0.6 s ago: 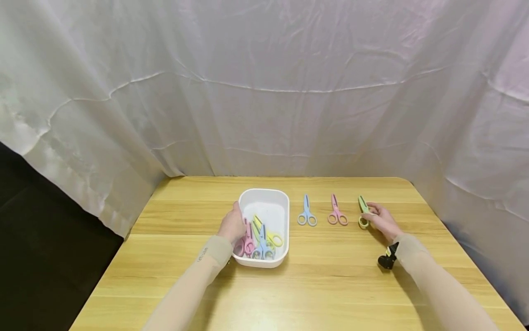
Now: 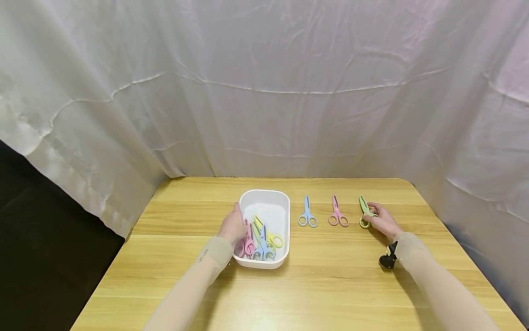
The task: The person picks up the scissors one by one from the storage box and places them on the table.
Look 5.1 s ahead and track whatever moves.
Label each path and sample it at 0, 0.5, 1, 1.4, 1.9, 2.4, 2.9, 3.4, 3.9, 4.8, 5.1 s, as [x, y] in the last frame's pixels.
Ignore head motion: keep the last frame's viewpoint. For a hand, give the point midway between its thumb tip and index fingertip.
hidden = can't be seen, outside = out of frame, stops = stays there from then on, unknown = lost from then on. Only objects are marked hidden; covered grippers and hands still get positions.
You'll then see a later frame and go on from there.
right hand: [366, 210] [365, 209] [365, 209] [366, 211] [367, 212] [369, 213] [370, 213] [370, 213] [370, 206] [345, 196] [333, 197]

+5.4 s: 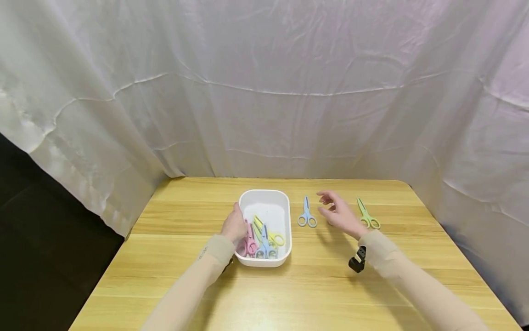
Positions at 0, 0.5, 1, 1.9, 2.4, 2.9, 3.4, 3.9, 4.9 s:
right hand: [319, 201] [300, 205] [279, 213] [256, 231] [255, 236] [256, 241] stops

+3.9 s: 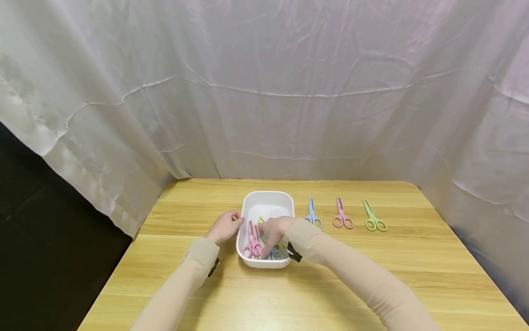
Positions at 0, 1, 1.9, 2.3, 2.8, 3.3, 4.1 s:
light blue scissors: [273, 252] [273, 250] [276, 245] [276, 243] [276, 239] [274, 235] [270, 225]
right hand: [263, 247] [264, 244] [270, 240] [269, 236] [269, 230] [268, 225] [267, 218]

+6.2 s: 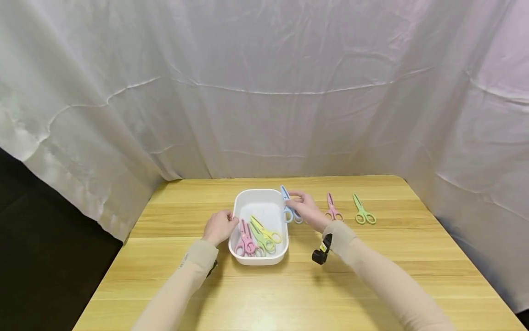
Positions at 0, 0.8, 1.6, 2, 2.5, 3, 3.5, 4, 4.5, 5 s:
light blue scissors: [288, 204] [317, 201] [344, 200] [354, 199] [364, 200] [371, 200] [379, 201] [384, 203] [388, 206] [390, 207]
right hand: [288, 198] [317, 195] [344, 194] [354, 194] [365, 194] [372, 196] [379, 198] [384, 201] [389, 204] [391, 206]

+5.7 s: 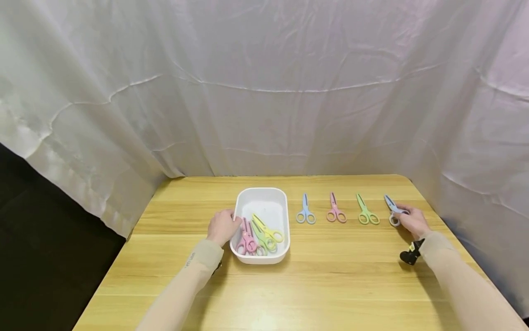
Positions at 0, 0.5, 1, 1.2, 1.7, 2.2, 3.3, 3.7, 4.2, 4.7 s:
right hand: [395, 209] [398, 210] [396, 209] [396, 209] [395, 213] [396, 215] [391, 198] [373, 187] [348, 186] [319, 188]

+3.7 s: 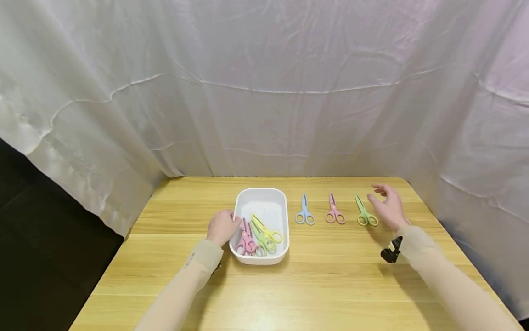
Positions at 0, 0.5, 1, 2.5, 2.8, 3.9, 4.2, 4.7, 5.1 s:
white plastic storage box: [260, 226] [260, 226] [261, 227] [263, 236] stops
right hand: [372, 189] [347, 187] [319, 189] [259, 208] [257, 214] [259, 233] [260, 236] stops

